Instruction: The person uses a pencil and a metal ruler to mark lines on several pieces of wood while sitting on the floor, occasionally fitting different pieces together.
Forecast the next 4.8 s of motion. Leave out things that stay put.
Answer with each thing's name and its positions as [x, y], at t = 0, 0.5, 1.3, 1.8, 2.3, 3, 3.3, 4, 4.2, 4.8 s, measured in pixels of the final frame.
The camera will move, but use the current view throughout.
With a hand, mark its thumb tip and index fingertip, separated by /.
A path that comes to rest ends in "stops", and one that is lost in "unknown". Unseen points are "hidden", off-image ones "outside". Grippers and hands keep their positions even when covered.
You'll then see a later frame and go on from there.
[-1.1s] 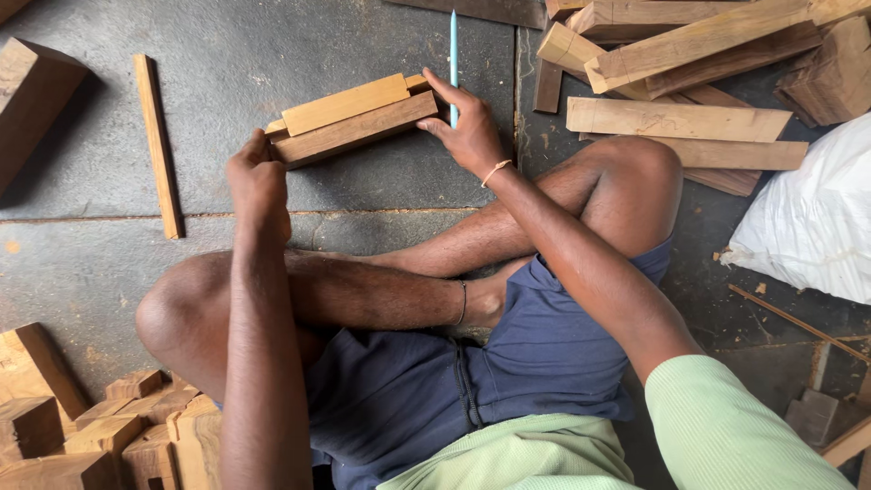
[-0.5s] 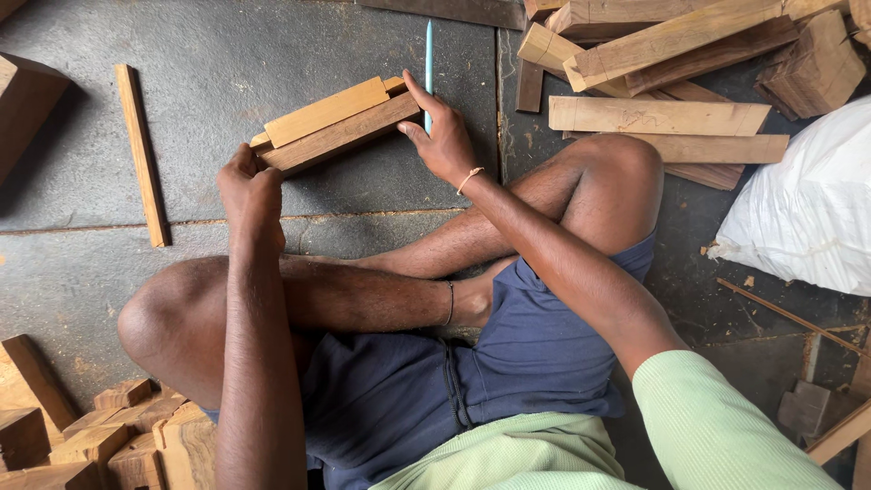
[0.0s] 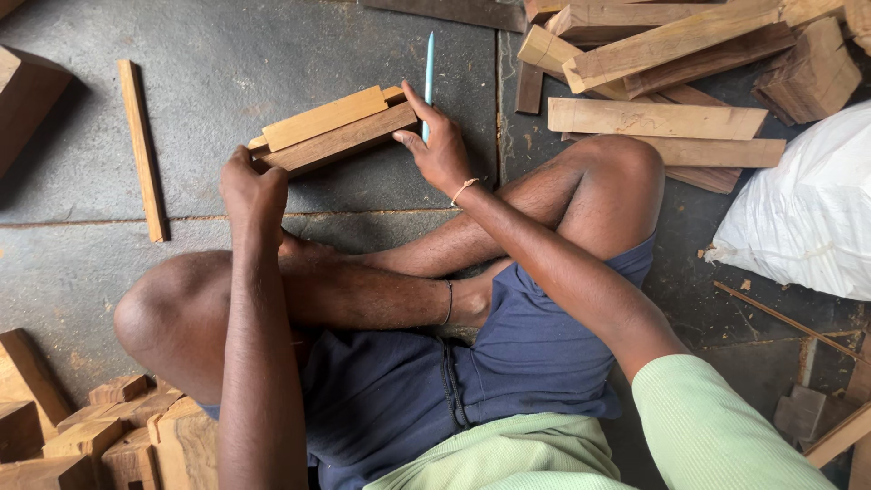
light blue pencil: [429, 86] [423, 91] [514, 40] [525, 30] [571, 34] [584, 44] [597, 48] [666, 64] [654, 235] [523, 75]
pair of yellow and brown wood pieces: [333, 131] [327, 135] [334, 136] [334, 136] [301, 123] [324, 134] [327, 134] [353, 127] stops
metal try square ruler: [479, 12] [479, 12] [479, 12] [479, 12] [511, 19] [508, 17] [514, 17] [541, 29] [508, 85] [375, 34]
thin wooden strip: [142, 151] [142, 151] [150, 152] [119, 132] stops
left hand: [270, 183]/[253, 150] [262, 183]/[236, 154] [154, 168]/[123, 153] [331, 161]/[302, 96] [323, 148]/[299, 93] [338, 158]/[330, 95] [339, 157]/[332, 96] [394, 126]/[364, 29] [414, 29]/[456, 30] [350, 108]/[356, 79]
right hand: [393, 139]/[405, 80] [388, 143]/[398, 87] [465, 97]/[482, 53] [494, 106]/[513, 50] [500, 90]/[525, 63] [498, 85]/[532, 65] [511, 67]/[546, 57] [531, 71]/[573, 81] [484, 204]/[524, 198] [476, 132]/[502, 81]

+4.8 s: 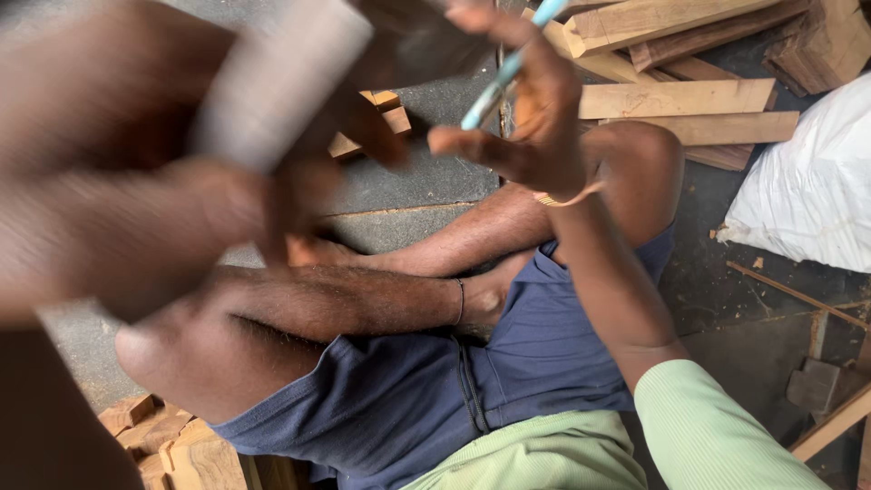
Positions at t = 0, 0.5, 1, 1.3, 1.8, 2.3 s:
light blue pencil: [510, 65] [448, 144] [449, 152] [446, 156] [439, 121] [428, 97]
pair of yellow and brown wood pieces: [333, 133] [333, 133] [333, 133] [318, 120] [299, 94] [293, 82]
metal try square ruler: [320, 48] [369, 115] [376, 119] [374, 126] [359, 101] [353, 86]
left hand: [305, 134]/[312, 93] [329, 55]/[321, 19] [353, 173]/[337, 29] [343, 149]/[334, 34] [328, 121]/[314, 21] [322, 113]/[303, 12]
right hand: [461, 134]/[486, 73] [379, 164]/[390, 146] [388, 168]/[398, 153] [386, 172]/[397, 158] [376, 148]/[384, 131] [368, 139]/[378, 101]

